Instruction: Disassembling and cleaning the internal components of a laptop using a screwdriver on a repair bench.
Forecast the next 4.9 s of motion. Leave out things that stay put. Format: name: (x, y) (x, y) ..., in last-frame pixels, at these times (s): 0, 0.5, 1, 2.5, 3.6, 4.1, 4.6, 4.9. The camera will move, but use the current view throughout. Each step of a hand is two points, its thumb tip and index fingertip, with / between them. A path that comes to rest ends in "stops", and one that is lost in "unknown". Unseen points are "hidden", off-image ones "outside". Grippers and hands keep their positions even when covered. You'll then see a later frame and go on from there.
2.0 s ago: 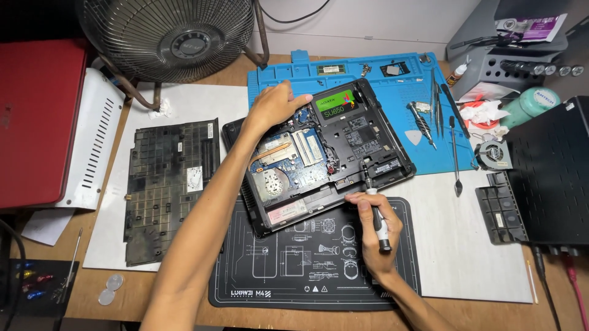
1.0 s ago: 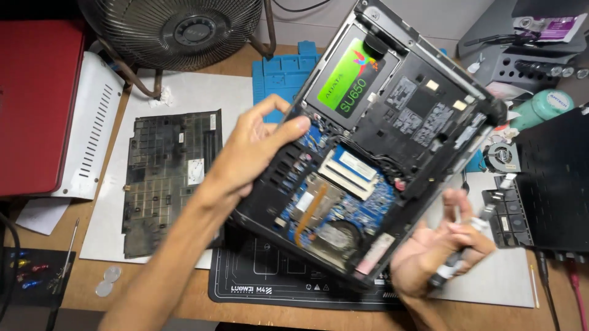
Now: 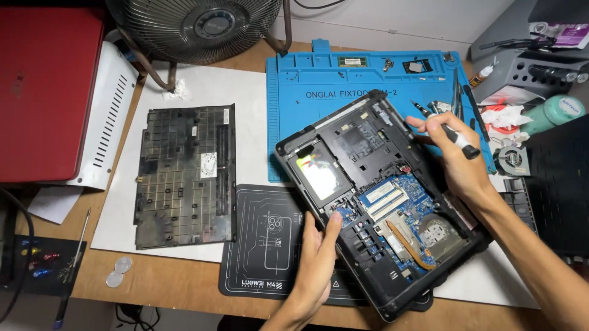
open black laptop with green SSD: (385, 204) (377, 185) (379, 187) (386, 187) (385, 182) stops
white and black screwdriver: (448, 131) (422, 107) (419, 117) (404, 122) (403, 123) (403, 123) (402, 122) (398, 125)
left hand: (335, 216)/(310, 205) (347, 209)/(360, 221) (369, 245)/(367, 235) (289, 105)/(294, 98) (326, 139)/(322, 149) (325, 122)/(324, 132) (292, 72)/(289, 76) (292, 61)/(285, 86)
right hand: (427, 120)/(423, 137) (404, 104)/(405, 115) (396, 113)/(394, 126) (380, 114)/(375, 121) (383, 116)/(377, 123) (382, 117)/(376, 123) stops

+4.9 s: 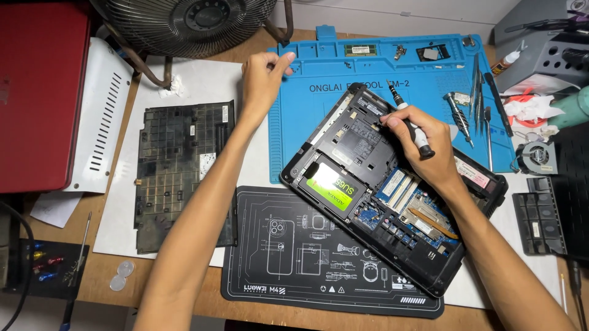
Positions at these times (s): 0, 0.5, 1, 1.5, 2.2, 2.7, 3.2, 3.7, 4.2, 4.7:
white and black screwdriver: (410, 123) (381, 122) (337, 148) (314, 131) (317, 120) (320, 119) (317, 124) (303, 130) (284, 149) (288, 152)
left hand: (293, 53)/(286, 80) (362, 126)/(364, 128) (319, 154)/(320, 150) (281, 149)/(277, 149) (277, 155)/(277, 153) (278, 155)/(279, 154) (278, 152)/(280, 150) (261, 139)/(270, 136) (266, 148)/(279, 155) (284, 160)/(292, 161)
right hand: (391, 119)/(384, 124) (371, 129)/(375, 131) (336, 147)/(334, 150) (296, 148)/(287, 137) (298, 136)/(307, 111) (296, 138)/(307, 118) (290, 138)/(315, 116) (291, 145)/(287, 128) (276, 169)/(277, 151) (280, 168)/(300, 155)

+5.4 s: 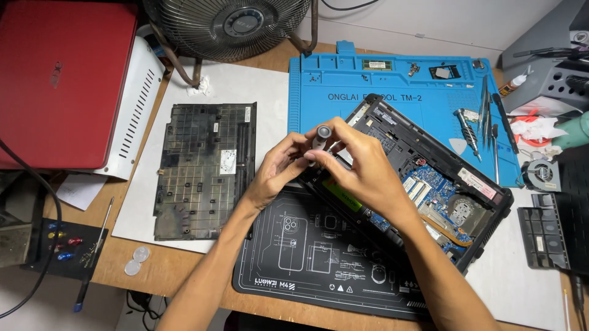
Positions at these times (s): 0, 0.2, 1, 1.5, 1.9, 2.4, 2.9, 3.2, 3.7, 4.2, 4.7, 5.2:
white and black screwdriver: (319, 143) (321, 145) (314, 141) (317, 141) (318, 143) (314, 144) (307, 141) (312, 143) (315, 145) (416, 99) (464, 124) (449, 130)
left hand: (309, 160)/(312, 154) (316, 163)/(310, 161) (313, 162)/(316, 150) (315, 161)/(312, 152) (318, 165)/(314, 151) (312, 157)/(312, 155) (311, 158)/(314, 153) (314, 161)/(315, 153) (313, 164)/(308, 160) (296, 139)/(308, 135) (330, 139)/(334, 129) (357, 106)/(355, 103)
right hand: (307, 155)/(308, 141) (302, 159)/(317, 147) (307, 157)/(312, 141) (305, 159)/(310, 135) (306, 158)/(309, 136) (301, 163)/(306, 139) (305, 158)/(305, 141) (303, 161)/(297, 138) (303, 161)/(307, 149) (402, 111)/(404, 110) (453, 137)/(452, 138) (434, 143)/(456, 152)

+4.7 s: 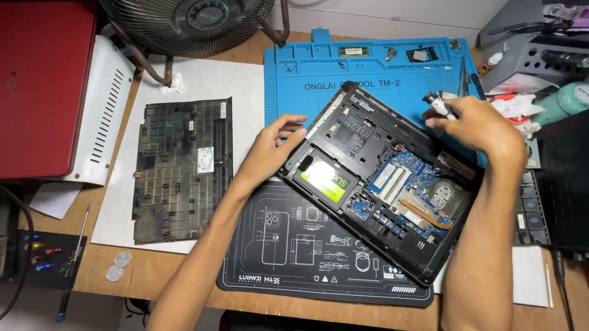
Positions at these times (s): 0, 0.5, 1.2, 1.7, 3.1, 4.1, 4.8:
open black laptop with green SSD: (385, 182) (382, 180) (384, 179) (387, 169) (317, 158) (317, 173) (316, 176)
white and black screwdriver: (442, 108) (429, 114) (429, 108) (482, 95) (419, 100) (400, 103) (398, 102)
left hand: (304, 132)/(309, 121) (332, 96)/(331, 92) (337, 86)/(343, 100) (312, 76)/(323, 86) (219, 155)/(219, 158) (222, 201)/(211, 221) (223, 203)/(209, 224)
right hand: (431, 122)/(431, 123) (414, 129)/(437, 137) (413, 120)/(452, 129) (448, 103)/(452, 103) (389, 115)/(401, 118) (371, 119)/(408, 123) (371, 118)/(384, 122)

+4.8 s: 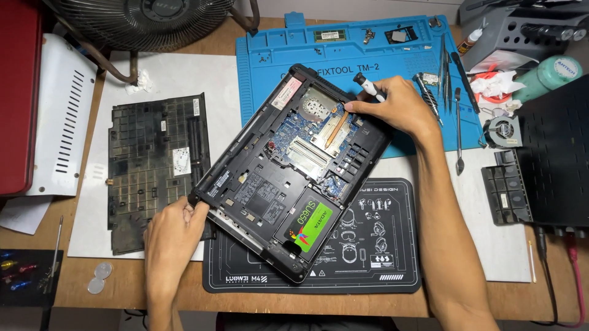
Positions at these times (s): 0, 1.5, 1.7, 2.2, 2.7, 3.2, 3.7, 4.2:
white and black screwdriver: (371, 89) (381, 103) stops
dark metal precision screwdriver: (427, 96) (428, 99) (419, 89) (406, 75) (383, 78) (362, 71) (338, 66) (344, 66)
left hand: (198, 206)/(185, 230) (328, 118)/(326, 105) (310, 92)/(305, 80) (298, 99)/(294, 85) (285, 94)/(281, 81) (277, 85)/(275, 70) (244, 58)/(250, 57) (253, 57)/(256, 60)
right hand: (346, 107)/(361, 110) (418, 86)/(429, 81) (418, 98)/(423, 89) (401, 70)/(410, 68) (376, 76)/(389, 76) (357, 73)/(364, 65) (336, 72)/(340, 59) (340, 72)/(344, 59)

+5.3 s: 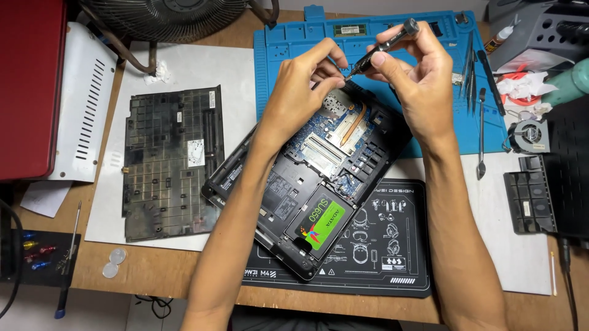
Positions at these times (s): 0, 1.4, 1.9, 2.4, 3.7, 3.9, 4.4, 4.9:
dark metal precision screwdriver: (381, 50) (386, 184) (368, 196) (372, 189) (372, 193) (370, 194) (369, 198) (368, 202)
left hand: (346, 82)/(342, 71) (344, 180)/(350, 169) (346, 180)/(352, 170) (344, 184)/(355, 178) (338, 182)/(353, 166) stops
right hand: (374, 54)/(383, 39) (380, 192)/(415, 176) (359, 201)/(380, 194) (364, 196)/(382, 187) (364, 199)/(383, 190) (365, 201)/(379, 193) (360, 204)/(381, 195) (358, 207)/(380, 200)

